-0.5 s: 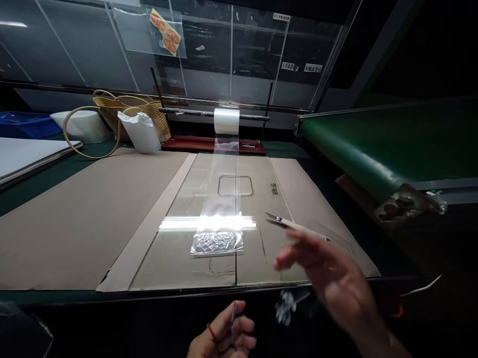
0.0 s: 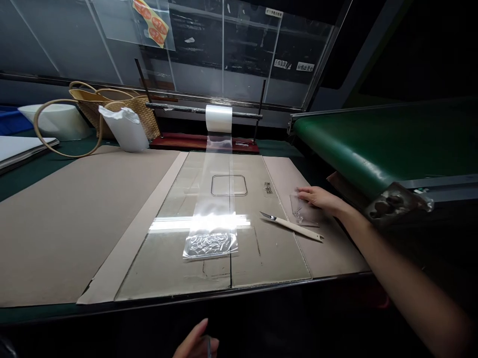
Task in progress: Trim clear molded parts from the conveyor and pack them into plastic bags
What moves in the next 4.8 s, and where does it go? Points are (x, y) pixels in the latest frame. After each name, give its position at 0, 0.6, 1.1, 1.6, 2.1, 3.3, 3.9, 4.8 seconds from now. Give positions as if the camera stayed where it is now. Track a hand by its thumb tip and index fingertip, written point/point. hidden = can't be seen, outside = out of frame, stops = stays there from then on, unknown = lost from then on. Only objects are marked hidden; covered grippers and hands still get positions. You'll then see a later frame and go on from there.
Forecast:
craft knife with pale handle: (292, 227) (247, 339) (257, 357) (256, 353) (257, 356) outside (276, 243) (241, 256)
clear molded plastic plate: hidden outside outside outside outside outside (231, 242) (196, 262)
right hand: (297, 194)/(294, 194) (250, 339)/(237, 342) outside outside outside outside/(225, 329) (248, 256)/(245, 231) (215, 263)/(210, 247)

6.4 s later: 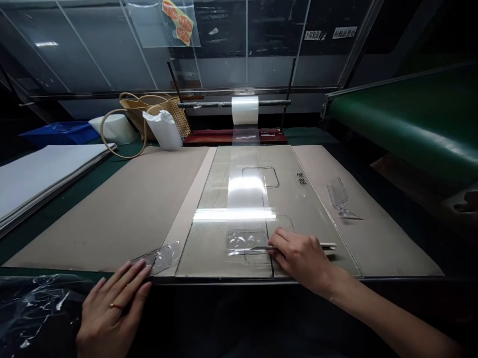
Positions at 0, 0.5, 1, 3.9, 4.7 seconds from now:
craft knife with pale handle: (295, 248) (292, 207) (377, 218) (375, 339) (335, 328)
clear molded plastic plate: (338, 193) (338, 193) (338, 193) (299, 341) outside
left hand: (146, 286)/(147, 268) (164, 281)/(166, 267) (212, 286)/(222, 272) outside/(325, 324) outside/(295, 332)
right hand: (276, 246)/(273, 252) (272, 207)/(272, 198) (350, 210)/(354, 214) outside/(359, 356) outside/(330, 357)

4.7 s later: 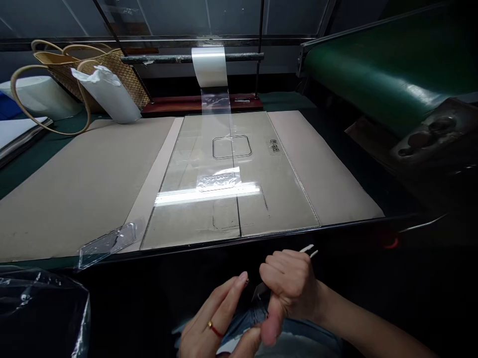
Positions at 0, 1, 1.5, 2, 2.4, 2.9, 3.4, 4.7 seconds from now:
craft knife with pale handle: (282, 271) (271, 267) (309, 245) (302, 211) (257, 205) (249, 204) (257, 202) (276, 219)
clear molded plastic plate: (254, 301) (237, 297) (272, 237) (272, 208) (234, 211) (228, 210) (224, 218) (109, 245)
roll of clear plastic bag film: (210, 67) (210, 67) (210, 67) (200, 60) (197, 64) stops
left hand: (251, 319)/(245, 281) (239, 311)/(221, 270) (216, 206)/(219, 189) (210, 220)/(224, 208) (212, 258)/(226, 240) (206, 261)/(225, 241) (202, 261)/(223, 241) (92, 268)/(97, 252)
right hand: (262, 353)/(279, 294) (255, 345)/(262, 285) (277, 260)/(266, 234) (271, 224)/(264, 202) (234, 216)/(227, 200) (224, 215)/(218, 202) (230, 208)/(228, 207) (250, 223)/(244, 219)

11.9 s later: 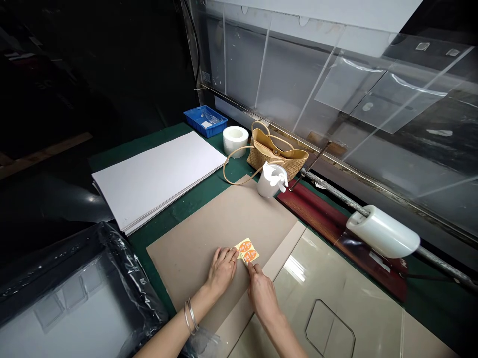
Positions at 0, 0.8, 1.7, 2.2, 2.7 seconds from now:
craft knife with pale handle: (250, 272) (252, 245) (291, 267) (285, 261) (289, 257)
yellow sheet of orange stickers: (247, 251) (244, 245) (274, 256) (269, 258) (269, 245)
small orange sticker piece: hidden (235, 251) (82, 230) hidden hidden
left hand: (239, 262)/(241, 253) (239, 252)/(238, 247) (81, 227)/(90, 225) unknown
right hand: (259, 281)/(248, 263) (247, 247)/(251, 244) (276, 263)/(279, 265) (268, 265)/(270, 267) (274, 247)/(274, 254)

